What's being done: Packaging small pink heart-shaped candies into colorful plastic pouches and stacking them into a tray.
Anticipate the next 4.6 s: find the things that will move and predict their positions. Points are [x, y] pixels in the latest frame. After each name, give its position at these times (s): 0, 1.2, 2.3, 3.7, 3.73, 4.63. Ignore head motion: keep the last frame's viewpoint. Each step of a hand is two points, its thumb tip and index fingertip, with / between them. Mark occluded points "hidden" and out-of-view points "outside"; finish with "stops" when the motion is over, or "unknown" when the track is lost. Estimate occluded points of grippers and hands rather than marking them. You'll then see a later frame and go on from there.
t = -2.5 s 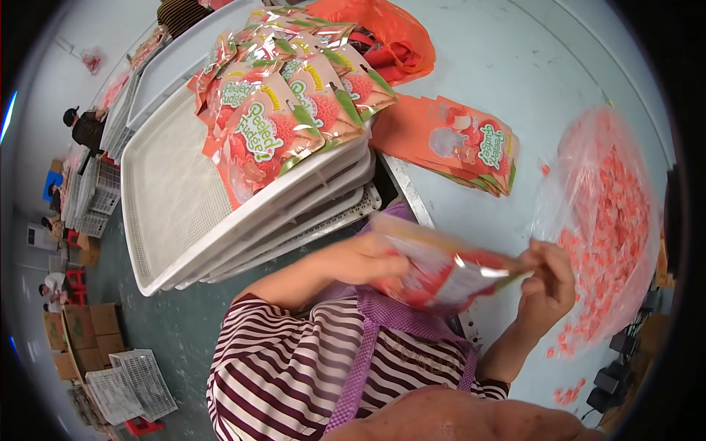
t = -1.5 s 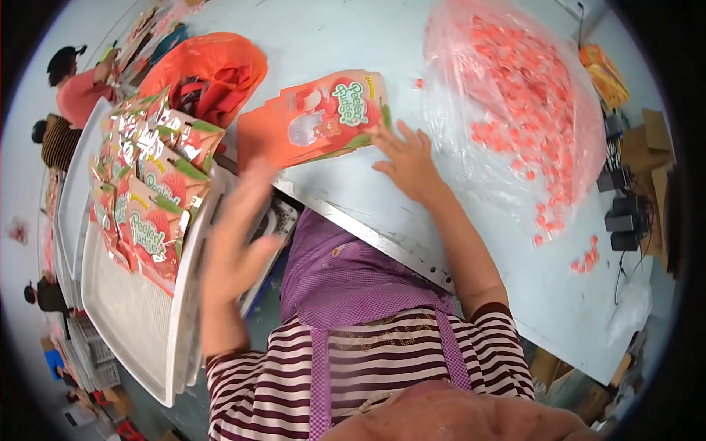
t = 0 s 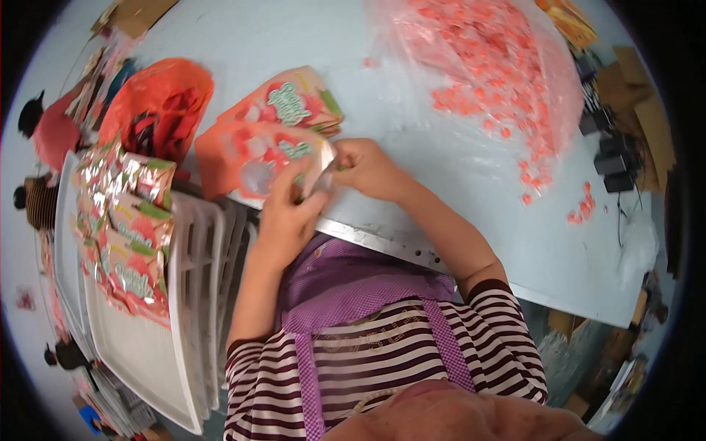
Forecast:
pink lychee candy pouch: [268, 161] [292, 201] [304, 183] stops
left hand: [311, 203]/[321, 197] [336, 215]/[318, 212] [345, 178]/[333, 177] [346, 177]/[335, 173] stops
right hand: [331, 171]/[349, 167] [341, 188]/[328, 181] [489, 77]/[507, 73] [401, 212]/[395, 196] [408, 209]/[404, 194] [439, 229]/[447, 207]

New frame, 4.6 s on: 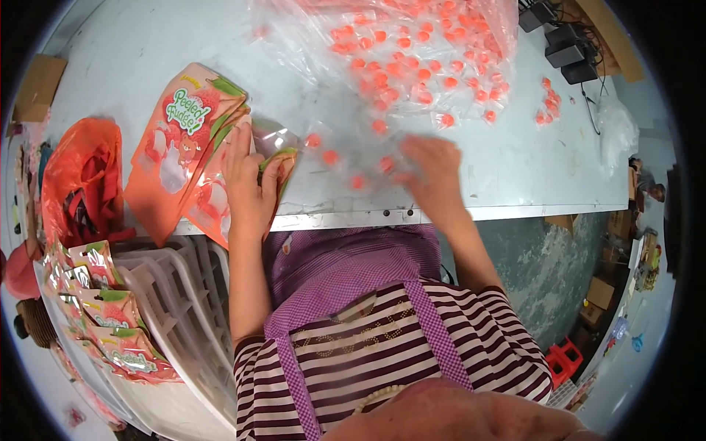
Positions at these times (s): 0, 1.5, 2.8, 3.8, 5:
right hand: [400, 175]/[401, 150] [371, 196]/[369, 165] [408, 151]/[400, 129] [403, 107]/[407, 84] [420, 110]/[420, 90]

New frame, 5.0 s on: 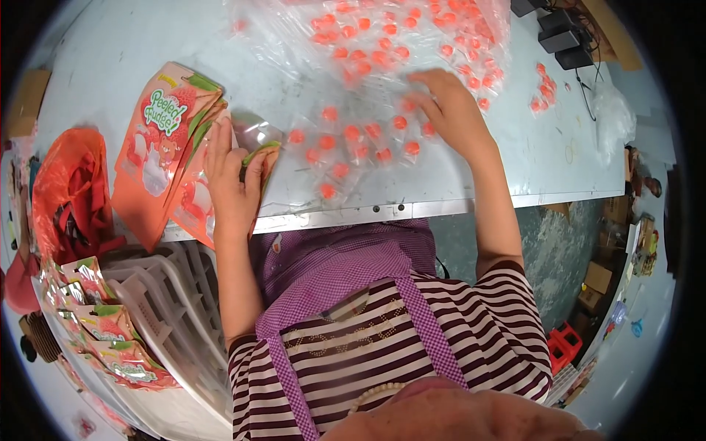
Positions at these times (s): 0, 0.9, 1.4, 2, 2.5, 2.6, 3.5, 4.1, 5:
pink lychee candy pouch: [221, 179] [221, 178] [222, 178] [222, 178] [221, 179] [223, 177] [223, 186] [240, 179] [249, 181]
handful of wrapped pink candies: [395, 135] [395, 135] [389, 139] [388, 139] [388, 139] [385, 137] [384, 147] [286, 122] [284, 160]
right hand: [411, 99]/[410, 77] [403, 74]/[382, 54] [405, 137]/[392, 110] [377, 118]/[363, 94] [388, 191]/[366, 129] [381, 190]/[357, 133] [377, 157]/[380, 150] [288, 92]/[277, 103] [286, 163]/[268, 142]

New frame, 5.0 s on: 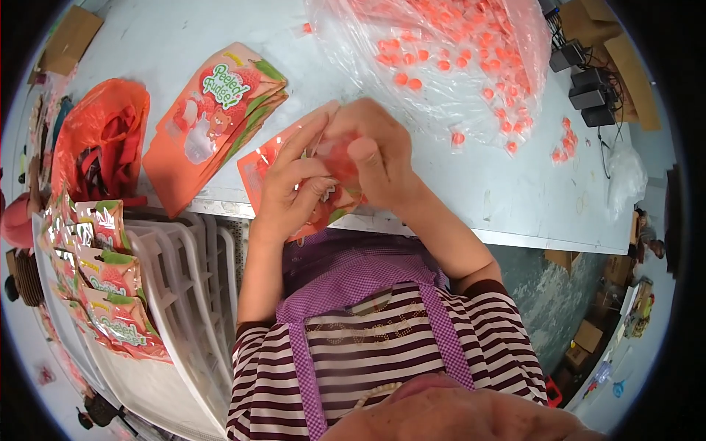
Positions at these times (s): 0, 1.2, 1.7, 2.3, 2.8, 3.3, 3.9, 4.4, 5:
pink lychee candy pouch: [298, 171] [290, 177] [303, 182] [304, 159] [313, 168] [305, 175] [307, 176] [304, 192] [302, 208]
handful of wrapped pink candies: [340, 158] [294, 167] [304, 174] [312, 139] hidden hidden hidden hidden hidden
handful of wrapped pink candies: hidden [361, 163] [367, 163] [374, 170] [400, 111] [363, 126] [356, 144] hidden hidden
left hand: [326, 176]/[325, 170] [272, 194]/[267, 190] [293, 198]/[290, 190] [302, 160]/[307, 161] [338, 167]/[346, 165] [340, 153]/[339, 151] [346, 155]/[346, 153] [336, 161]/[335, 160] [318, 207]/[319, 209]
right hand: [356, 155]/[330, 137] [354, 200]/[356, 133] [353, 215]/[346, 156] [358, 170]/[367, 163] [445, 76]/[417, 96] [376, 105]/[364, 101] [360, 125]/[355, 126] [344, 184]/[333, 154] [347, 245]/[335, 200]

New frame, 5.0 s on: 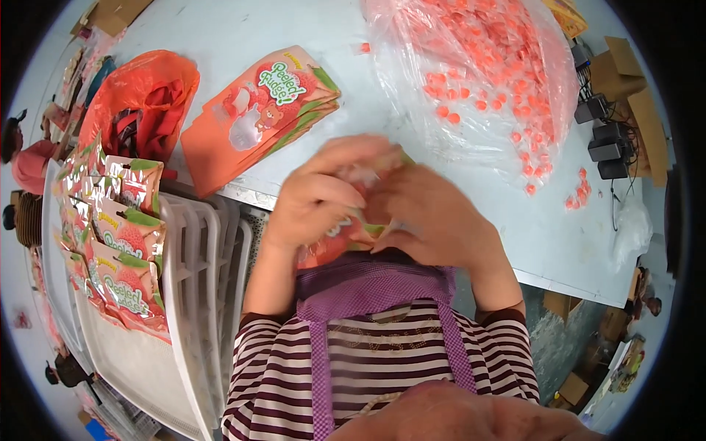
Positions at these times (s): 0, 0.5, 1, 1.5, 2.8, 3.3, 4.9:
pink lychee candy pouch: [344, 209] [333, 185] [320, 157] [319, 171] [325, 205] [314, 222] [139, 299]
left hand: [362, 210]/[363, 212] [286, 208]/[291, 210] [235, 194]/[244, 145] [269, 184]/[263, 183] [317, 227]/[316, 209] [314, 236]/[313, 221] [138, 306]/[105, 299]
right hand: [377, 251]/[373, 209] [383, 172]/[391, 121] [364, 122]/[372, 134] [384, 121]/[382, 131] [364, 196]/[354, 184] [358, 208]/[344, 205] [375, 120]/[360, 112]

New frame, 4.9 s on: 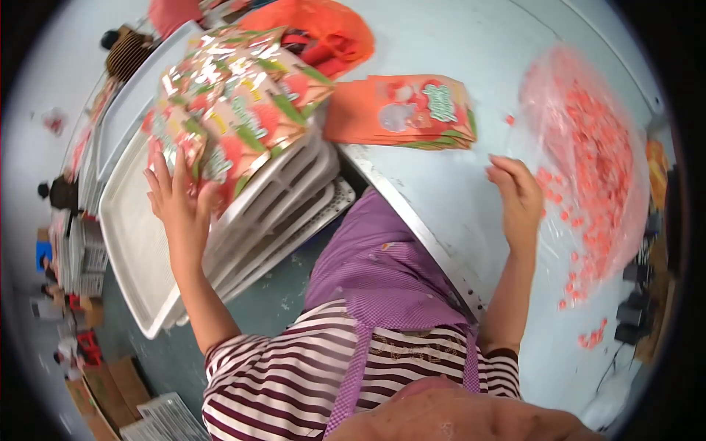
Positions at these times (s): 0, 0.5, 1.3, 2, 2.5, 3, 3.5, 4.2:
pink lychee candy pouch: [419, 106] [429, 114] [423, 150] [415, 142] [424, 153] [431, 151] [434, 162] [433, 158]
left hand: [208, 176]/[183, 147] [437, 157]/[438, 127] [429, 192]/[429, 167] [436, 173]/[427, 175] [403, 195]/[423, 180] [445, 184]/[441, 178] [447, 193]/[447, 187] [452, 186]/[449, 181]
right hand: [504, 175]/[496, 162] [492, 163]/[492, 156] [464, 169]/[464, 173] [447, 179]/[451, 172] [451, 186]/[441, 168] [495, 181]/[494, 171] [589, 126]/[603, 121] [540, 231]/[549, 219]

